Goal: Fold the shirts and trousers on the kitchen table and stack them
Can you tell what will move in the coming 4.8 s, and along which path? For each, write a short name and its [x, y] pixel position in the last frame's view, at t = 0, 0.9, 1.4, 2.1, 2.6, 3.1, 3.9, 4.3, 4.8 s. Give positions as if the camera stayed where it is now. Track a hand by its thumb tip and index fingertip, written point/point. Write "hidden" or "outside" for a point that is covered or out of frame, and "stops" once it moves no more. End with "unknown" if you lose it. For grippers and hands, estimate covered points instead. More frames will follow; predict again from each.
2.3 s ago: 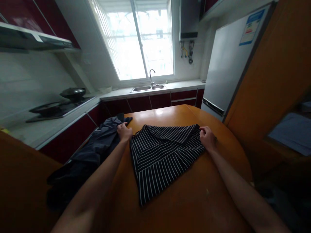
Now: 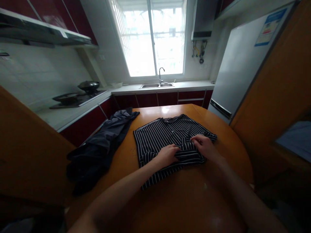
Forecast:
black shirt with white stripes: [169, 142] [174, 144] [149, 143] [103, 143] stops
left hand: [178, 161]/[181, 152] [175, 159]/[176, 158] unknown
right hand: [194, 140]/[191, 141] [197, 142]/[197, 149] [207, 138]/[201, 141] [188, 148]/[186, 150] [174, 157]/[174, 149] [168, 149]/[169, 141] [173, 150]/[169, 145] [171, 150]/[167, 146] [168, 152]/[164, 149]

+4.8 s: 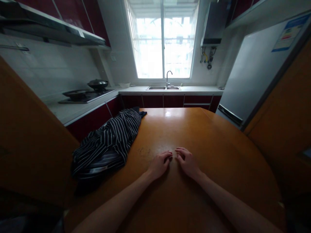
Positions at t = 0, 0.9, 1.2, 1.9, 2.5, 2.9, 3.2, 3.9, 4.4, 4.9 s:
black shirt with white stripes: [110, 139] [110, 139] [110, 140] [117, 140] [137, 140] [142, 139] [166, 138] [180, 137] [179, 155] [179, 155]
left hand: [170, 158]/[175, 155] [146, 146]/[146, 142] [136, 145]/[136, 139] [153, 144]/[156, 143] [186, 163]/[191, 163] [183, 158]/[184, 157] [166, 141]/[168, 140] [184, 163]/[184, 163] [176, 221]/[182, 224] [168, 143]/[167, 137]
right hand: [178, 155]/[173, 151] [178, 152]/[175, 151] [176, 153]/[174, 154] [177, 151]/[174, 149] [173, 141]/[173, 137] [187, 138]/[183, 138] [208, 138]/[205, 137] [211, 145]/[207, 148] [212, 190]/[214, 194] [209, 139]/[206, 134]

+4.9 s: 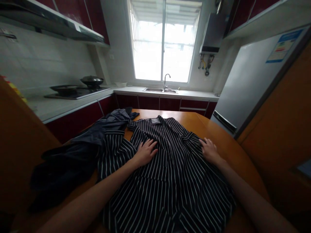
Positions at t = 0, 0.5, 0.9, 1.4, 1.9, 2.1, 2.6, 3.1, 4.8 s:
left hand: [157, 149]/[158, 142] [159, 156]/[161, 147] [156, 142]/[157, 140] [164, 128]/[165, 125] [167, 126]/[169, 122] [167, 126]/[168, 124] [167, 126]/[169, 124] [167, 126]/[168, 124] [145, 114]/[143, 114]
right hand: [201, 147]/[199, 141] [212, 158]/[208, 156] [206, 135]/[207, 137] [189, 125]/[190, 124] [189, 127]/[191, 126] [187, 120]/[188, 121] [191, 122]/[192, 122] [196, 125]/[196, 125] unknown

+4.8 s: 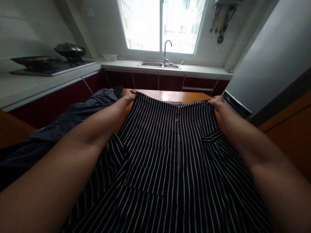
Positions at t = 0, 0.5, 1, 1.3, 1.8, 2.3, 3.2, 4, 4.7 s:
left hand: [138, 95]/[135, 96] [170, 111]/[171, 106] [170, 111]/[169, 106] [169, 110]/[169, 107] [168, 109]/[168, 110] [169, 109]/[168, 111] [168, 109]/[168, 110] [168, 109]/[168, 110] [170, 110]/[169, 106]

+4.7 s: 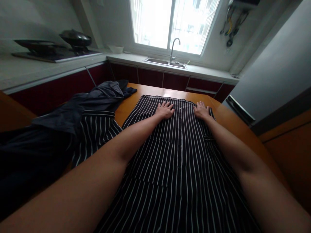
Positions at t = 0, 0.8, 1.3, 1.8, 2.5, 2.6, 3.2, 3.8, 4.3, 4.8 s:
black shirt with white stripes: [177, 153] [177, 153] [176, 152] [173, 151] [178, 168] [178, 168] [177, 166] [178, 159] [178, 163] [181, 174]
left hand: [175, 110]/[173, 105] [170, 122]/[171, 114] [179, 179]/[181, 156] [156, 189]/[164, 169] [140, 167]/[145, 152] [118, 150]/[121, 140] [103, 130]/[104, 121] [65, 107]/[68, 102] [27, 127]/[37, 113] outside
right hand: [193, 106]/[196, 103] [212, 125]/[212, 125] [222, 142]/[219, 134] [293, 163]/[290, 150] [178, 183]/[176, 162] [172, 188]/[170, 166] [174, 186]/[172, 168] [174, 185]/[173, 167] [171, 188]/[170, 169] [189, 193]/[182, 179]

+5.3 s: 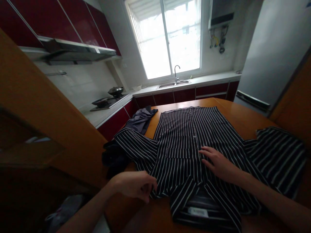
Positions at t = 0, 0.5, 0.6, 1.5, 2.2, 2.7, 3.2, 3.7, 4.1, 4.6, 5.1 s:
left hand: [148, 200]/[155, 195] [171, 149]/[169, 140] [169, 149]/[166, 140] [177, 211]/[186, 210] outside/[221, 214] [201, 224]/[218, 216] [198, 216]/[207, 186] [161, 143]/[166, 139] [119, 136]/[116, 136] [162, 142]/[161, 129] [147, 135]/[151, 134]
right hand: [202, 159]/[197, 152] [198, 166]/[196, 150] [201, 160]/[198, 147] [203, 155]/[197, 153] [203, 156]/[196, 151] [201, 158]/[195, 147] [199, 165]/[193, 151] stops

